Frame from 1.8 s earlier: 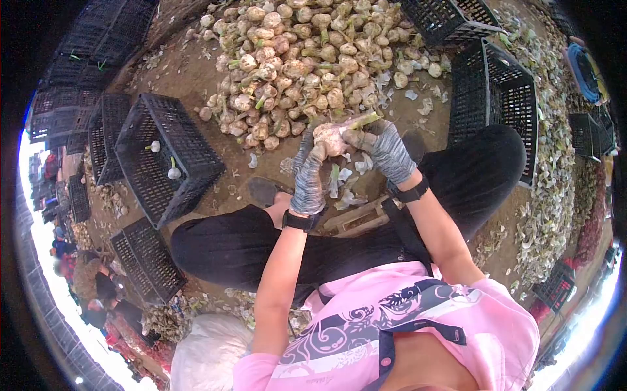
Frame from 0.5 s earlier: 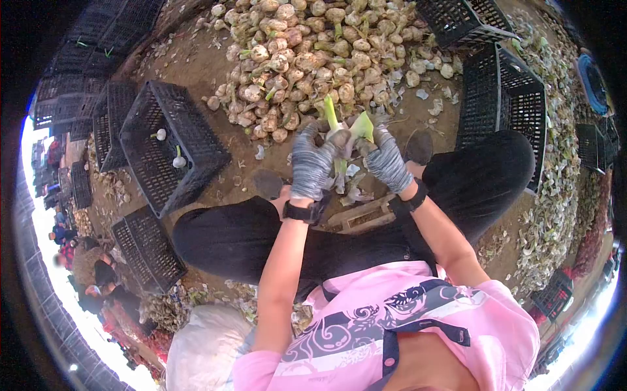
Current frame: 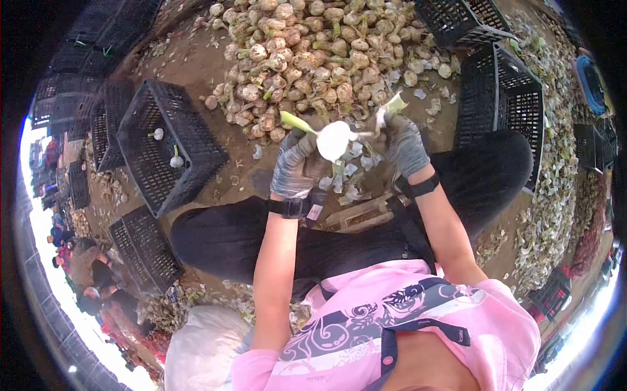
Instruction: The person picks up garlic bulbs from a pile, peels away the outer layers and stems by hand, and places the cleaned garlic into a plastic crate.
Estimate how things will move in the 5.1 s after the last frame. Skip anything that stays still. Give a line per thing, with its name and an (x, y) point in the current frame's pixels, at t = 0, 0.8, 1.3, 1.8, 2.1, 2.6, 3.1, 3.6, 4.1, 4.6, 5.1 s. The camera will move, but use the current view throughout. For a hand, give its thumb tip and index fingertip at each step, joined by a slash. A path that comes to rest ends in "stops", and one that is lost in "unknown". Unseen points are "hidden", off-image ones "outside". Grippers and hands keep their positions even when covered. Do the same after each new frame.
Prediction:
garlic bulb with green stem: (333, 141) (323, 125) (319, 126) (148, 144) (170, 145) stops
garlic bulb with green stem: (266, 123) (266, 123) (266, 123) (266, 123) (274, 115) (291, 98) (355, 129) (342, 127) (338, 126) (334, 130) (334, 133)
left hand: (319, 137)/(325, 123) (308, 129)/(320, 126) (300, 129)/(310, 128) (178, 134)/(181, 131) (273, 126)/(263, 115) (298, 106)/(277, 90) (367, 151)/(344, 117) (353, 143)/(336, 115) (338, 135)/(332, 113) (313, 121)/(338, 121) (335, 132)/(335, 123)
right hand: (389, 115)/(380, 117) (386, 106)/(377, 101) (369, 118)/(366, 107) (354, 131)/(352, 126) (343, 149)/(348, 124) (345, 135)/(338, 122) (370, 118)/(363, 113) (365, 125)/(359, 121) (359, 124)/(355, 116) (353, 139)/(351, 122) (360, 133)/(356, 125)

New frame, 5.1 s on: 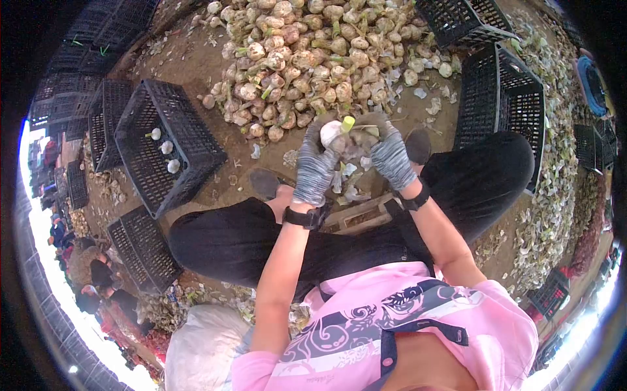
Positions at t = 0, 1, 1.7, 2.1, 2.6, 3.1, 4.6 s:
garlic bulb with green stem: (333, 135) (357, 139) (343, 148) (337, 146) (311, 133) (324, 130) (333, 148)
left hand: (335, 134)/(334, 125) (338, 138)/(339, 126) (334, 140)/(330, 128) (329, 140)/(329, 128) (302, 138)/(311, 124) (314, 135)/(325, 128) (317, 134)/(323, 134)
right hand: (360, 135)/(356, 126) (388, 120)/(377, 112) (352, 139)/(352, 133) (353, 145)/(352, 132) (359, 160)/(353, 149) (363, 119)/(361, 112) (341, 141)/(346, 139)

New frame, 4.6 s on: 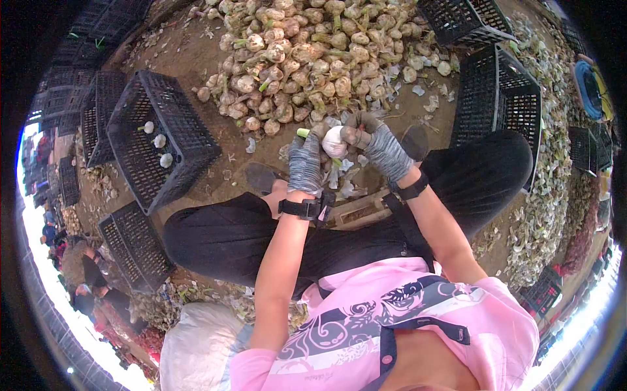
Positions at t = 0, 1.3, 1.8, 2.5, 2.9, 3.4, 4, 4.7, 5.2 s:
garlic bulb with green stem: (336, 142) (141, 142) (147, 126) stops
large purple-streaked garlic bulb: (284, 113) (284, 113) (288, 110) (344, 133) (334, 139) (330, 134) (351, 155) (338, 157) (333, 150)
left hand: (319, 127)/(324, 128) (182, 121)/(187, 116) (291, 119)/(277, 102) (345, 147)/(331, 117) (320, 134)/(327, 123) (327, 133)/(319, 119) (328, 149)/(329, 134) (329, 143)/(325, 127) (307, 133)/(311, 121)
right hand: (345, 135)/(349, 133) (349, 135)/(347, 129) (346, 134)/(349, 132) (362, 124)/(355, 117) (356, 143)/(353, 128) (360, 138)/(354, 130) (377, 125)/(369, 122) (354, 145)/(348, 136) (353, 143)/(346, 131)

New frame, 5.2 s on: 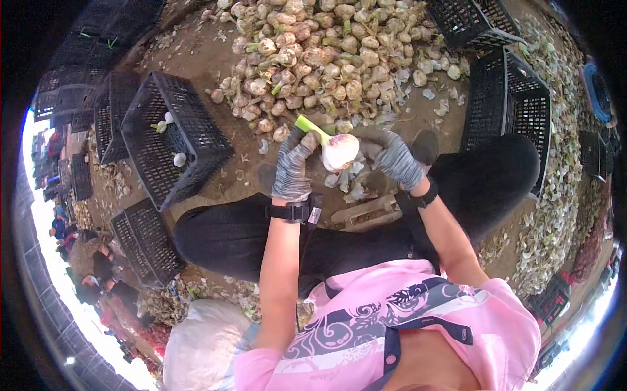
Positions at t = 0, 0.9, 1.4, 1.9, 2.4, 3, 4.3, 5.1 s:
large purple-streaked garlic bulb: (340, 152) (333, 138) (334, 135) (301, 130) (173, 146) stops
garlic bulb with green stem: (280, 134) (280, 134) (280, 134) (280, 134) (280, 134) (295, 132) (341, 135) (356, 154)
left hand: (315, 135)/(319, 125) (303, 130)/(313, 120) (310, 134)/(314, 134) (275, 137)/(282, 129) (228, 114)/(231, 112) (307, 137)/(285, 128) (313, 118)/(329, 127) (339, 144)/(341, 134)
right hand: (361, 146)/(354, 135) (371, 171)/(360, 159) (355, 138)/(359, 121) (367, 128)/(362, 120) (357, 143)/(356, 137) (359, 139)/(360, 127) (369, 141)/(365, 133) (388, 122)/(376, 124)

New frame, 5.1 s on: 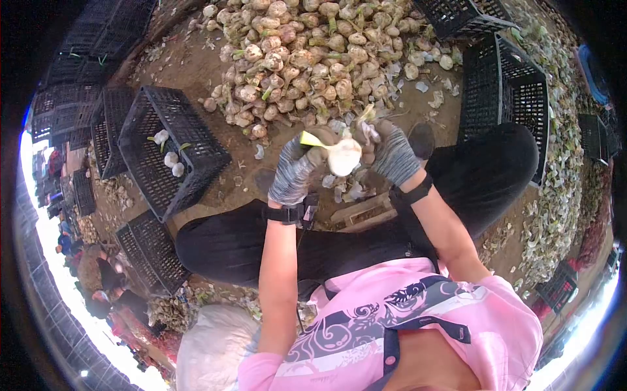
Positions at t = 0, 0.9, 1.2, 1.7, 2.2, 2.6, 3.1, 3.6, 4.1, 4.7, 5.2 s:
garlic bulb with green stem: (344, 157) (331, 147) (334, 147) (338, 147) (312, 132) (162, 137) hidden hidden hidden hidden hidden
small garlic bulb with thin stem: (259, 131) (259, 131) (259, 131) (259, 131) (259, 131) (259, 131) (255, 130) (315, 103) (348, 130) (329, 142) (336, 141)
left hand: (324, 149)/(327, 138) (324, 141)/(325, 130) (318, 143)/(324, 134) (320, 149)/(324, 139) (294, 136)/(306, 126) (179, 157)/(181, 143) (266, 136)/(258, 124) (319, 106)/(312, 96) (366, 145)/(348, 119) (313, 123)/(332, 131) (336, 138)/(333, 130)
right hand: (376, 120)/(364, 123) (344, 147)/(347, 132) (361, 131)/(357, 119) (364, 131)/(360, 117) (367, 131)/(359, 123) (359, 131)/(357, 124) (347, 153)/(348, 134) (356, 117)/(352, 108) (372, 120)/(365, 114) (355, 148)/(351, 136) (361, 138)/(360, 124)

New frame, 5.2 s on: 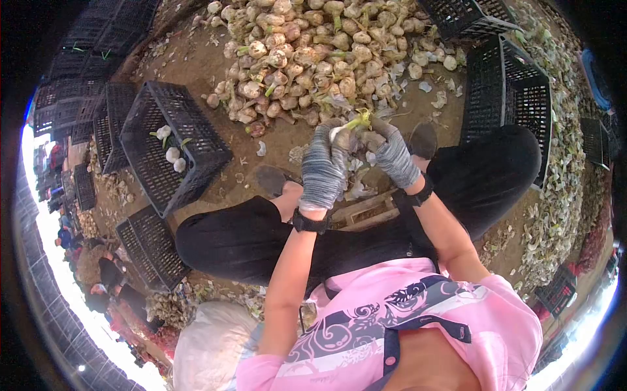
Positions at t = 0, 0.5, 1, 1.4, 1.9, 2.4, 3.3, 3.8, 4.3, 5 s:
small garlic bulb with thin stem: (339, 138) (345, 132) (349, 147) (341, 144) (341, 148) (324, 133) (503, 78) (509, 111) stops
reddish garlic bulb: (257, 129) (257, 129) (257, 129) (257, 129) (257, 129) (257, 129) (257, 129) (258, 123) (343, 120) (331, 133)
left hand: (339, 135)/(336, 127) (337, 131)/(331, 127) (332, 139)/(335, 137) (332, 138)/(335, 127) (334, 142)/(338, 131) (308, 140)/(320, 128) (276, 131)/(270, 136) (273, 123)/(265, 120) (351, 120)/(335, 100) (316, 124)/(329, 124)
right hand: (364, 136)/(364, 121) (368, 135)/(366, 124) (385, 121)/(375, 119) (355, 132)/(357, 121) (356, 139)/(353, 132) (359, 131)/(363, 117) (509, 95)/(490, 65) (350, 126)/(349, 116) (350, 125)/(350, 121) (353, 139)/(351, 125)

